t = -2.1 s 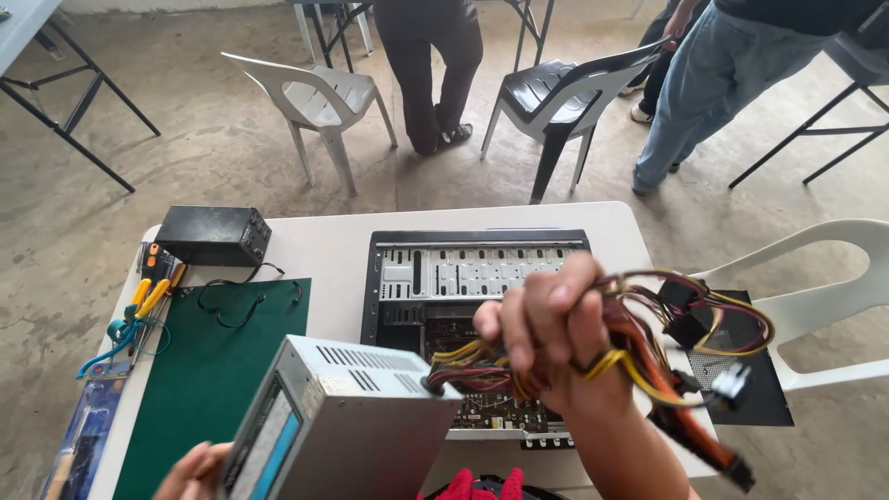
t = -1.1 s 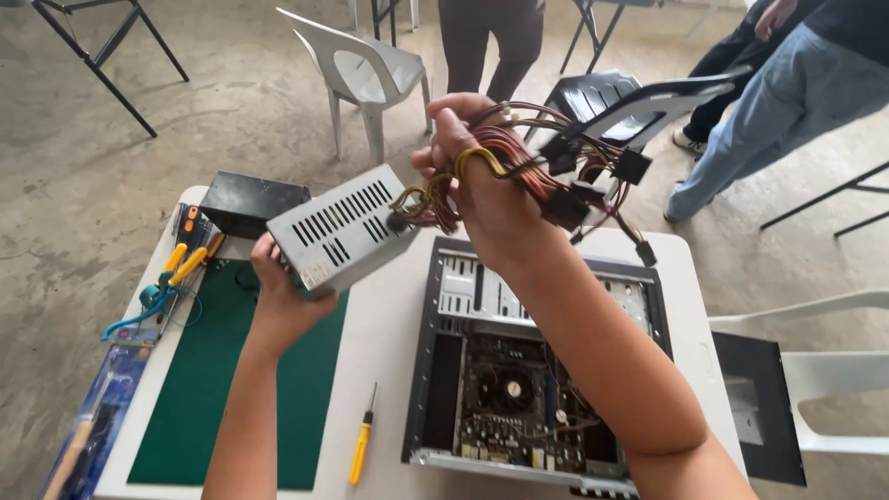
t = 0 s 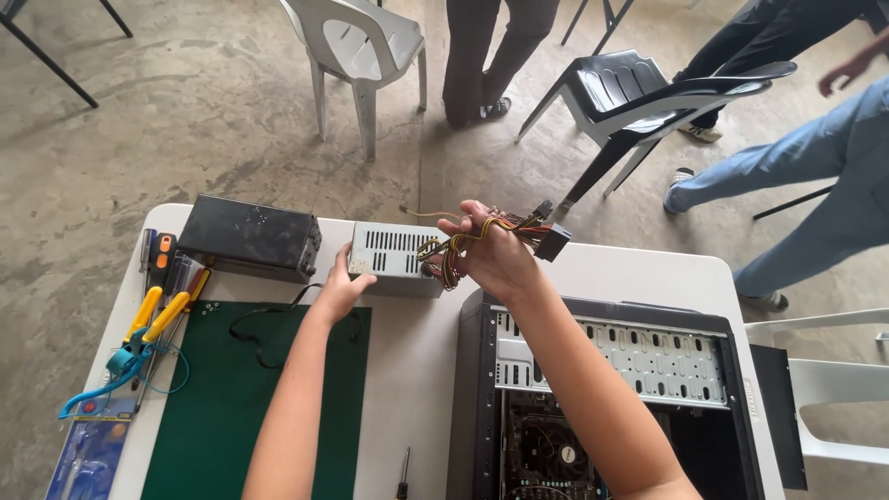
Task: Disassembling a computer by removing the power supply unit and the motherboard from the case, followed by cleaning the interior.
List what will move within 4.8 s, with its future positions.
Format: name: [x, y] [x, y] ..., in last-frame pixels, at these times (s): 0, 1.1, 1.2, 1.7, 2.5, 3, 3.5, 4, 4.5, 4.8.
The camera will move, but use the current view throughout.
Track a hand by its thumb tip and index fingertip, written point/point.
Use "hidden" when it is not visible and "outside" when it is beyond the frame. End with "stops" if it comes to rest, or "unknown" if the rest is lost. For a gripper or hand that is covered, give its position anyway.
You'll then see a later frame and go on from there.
grey power supply unit with cables: [396, 258] [376, 267] [381, 269] [389, 279] [394, 264] [412, 262] [388, 263] [399, 272] stops
yellow-handled screwdriver: [403, 487] [403, 487] [403, 487] [403, 487] [403, 487] [403, 487] [403, 487] [398, 487] [432, 481] outside
left hand: [376, 274]/[350, 243] [357, 279]/[345, 249] [361, 289]/[359, 259] [411, 330]/[357, 294] [392, 253]/[396, 249] [345, 251]/[350, 258] [328, 280]/[315, 268] [421, 494]/[380, 485] outside/[415, 478] outside
right hand: [474, 206]/[463, 207] [560, 346]/[578, 303] [597, 384]/[613, 347] [668, 482]/[674, 450] [721, 493]/[741, 463] [713, 490]/[741, 457] [712, 488]/[742, 459] [718, 479]/[730, 456] [719, 475]/[730, 449] outside

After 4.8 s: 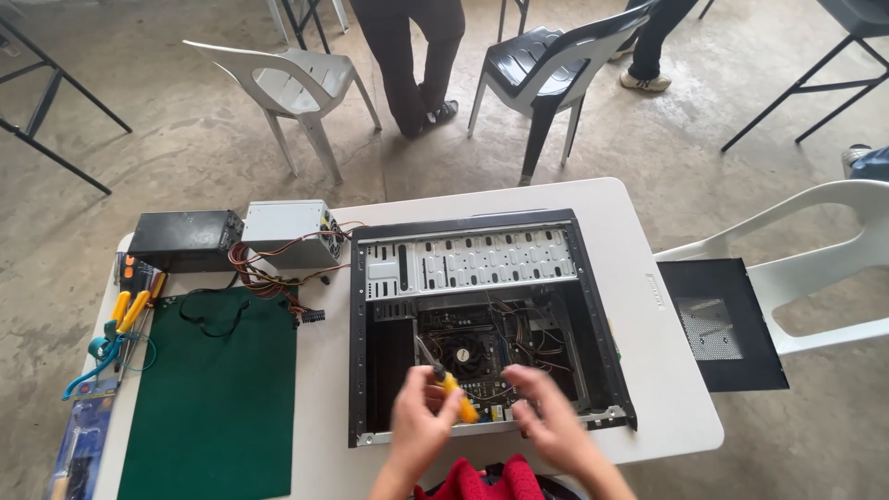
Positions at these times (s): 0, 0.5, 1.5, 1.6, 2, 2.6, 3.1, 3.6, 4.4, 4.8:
yellow-handled screwdriver: [447, 381] [532, 340] [578, 298] [578, 300] [574, 298] [571, 279] [563, 282] stops
left hand: [461, 393]/[446, 382] [468, 418]/[464, 421] [452, 457]/[451, 433] [453, 457]/[449, 432] [453, 458]/[447, 432] [454, 457]/[449, 433] [455, 456]/[456, 431] [559, 314]/[550, 262] [560, 299]/[561, 283] [556, 298]/[565, 283]
right hand: [514, 405]/[506, 373] [566, 346]/[561, 334] [577, 297]/[580, 291] [577, 299]/[581, 292] [574, 298]/[576, 292] [570, 265]/[579, 270] [561, 280]/[559, 280] [561, 287]/[555, 269] [552, 301]/[565, 244] [569, 279]/[572, 266]

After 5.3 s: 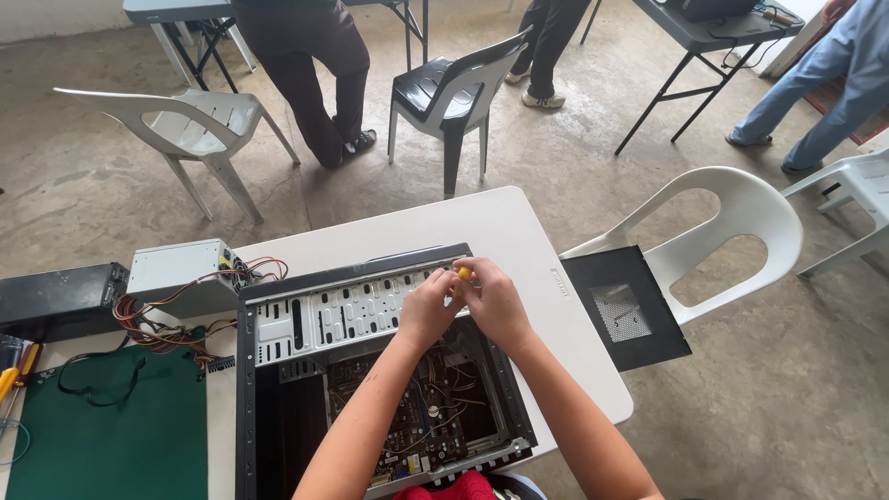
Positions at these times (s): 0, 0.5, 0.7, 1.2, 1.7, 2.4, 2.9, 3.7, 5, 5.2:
yellow-handled screwdriver: [463, 276] [458, 282] [457, 289] [462, 281] [463, 282] [501, 289] [503, 297] [474, 343] [470, 337] [471, 336]
left hand: [464, 294]/[460, 285] [468, 296]/[460, 282] [461, 307]/[464, 284] [460, 300]/[469, 282] [461, 311]/[472, 275] [464, 306]/[462, 310] [456, 308]/[456, 309] [454, 304]/[454, 298] [453, 306]/[445, 304] [447, 300]/[440, 304]
right hand: [457, 280]/[455, 260] [458, 281]/[450, 262] [465, 281]/[445, 265] [465, 274]/[459, 239] [467, 277]/[465, 247] [505, 282]/[505, 258] [509, 290]/[511, 267] [478, 331]/[479, 313] [475, 323]/[477, 307] [474, 322]/[476, 306]

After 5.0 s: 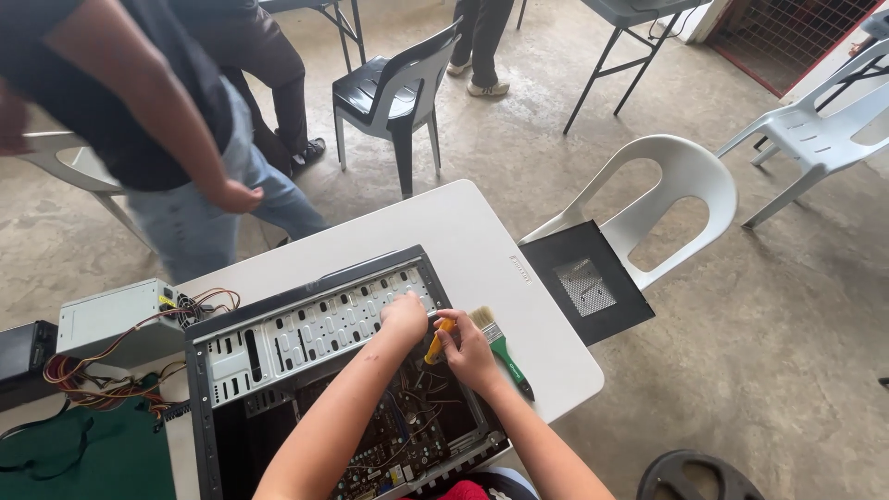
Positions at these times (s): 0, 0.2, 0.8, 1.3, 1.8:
left hand: [419, 312]/[411, 311] [412, 307]/[406, 313] [383, 364]/[389, 359] [447, 326]/[417, 338] [425, 331]/[419, 340]

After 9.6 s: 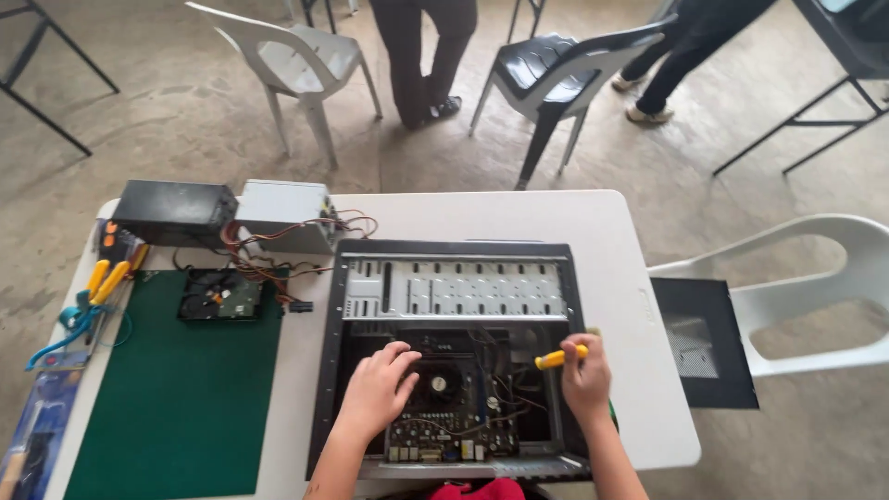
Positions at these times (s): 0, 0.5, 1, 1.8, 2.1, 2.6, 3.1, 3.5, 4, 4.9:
yellow-handled screwdriver: [554, 358] [554, 361] [557, 353] [529, 354] [526, 361] [526, 363] [412, 395] [414, 397] [404, 407] [399, 426]
left hand: [414, 376]/[417, 357] [411, 386]/[400, 363] [411, 371]/[409, 369] [431, 373]/[429, 365] [418, 375]/[419, 363] [401, 350]/[402, 340] [336, 372]/[329, 353] stops
right hand: [569, 345]/[570, 346] [555, 346]/[565, 349] [546, 349]/[557, 349] [528, 358]/[533, 350] [525, 364]/[528, 353] [524, 368]/[525, 351] [404, 401]/[407, 385] [407, 403]/[411, 390] [399, 413]/[400, 401] [394, 435]/[397, 422]

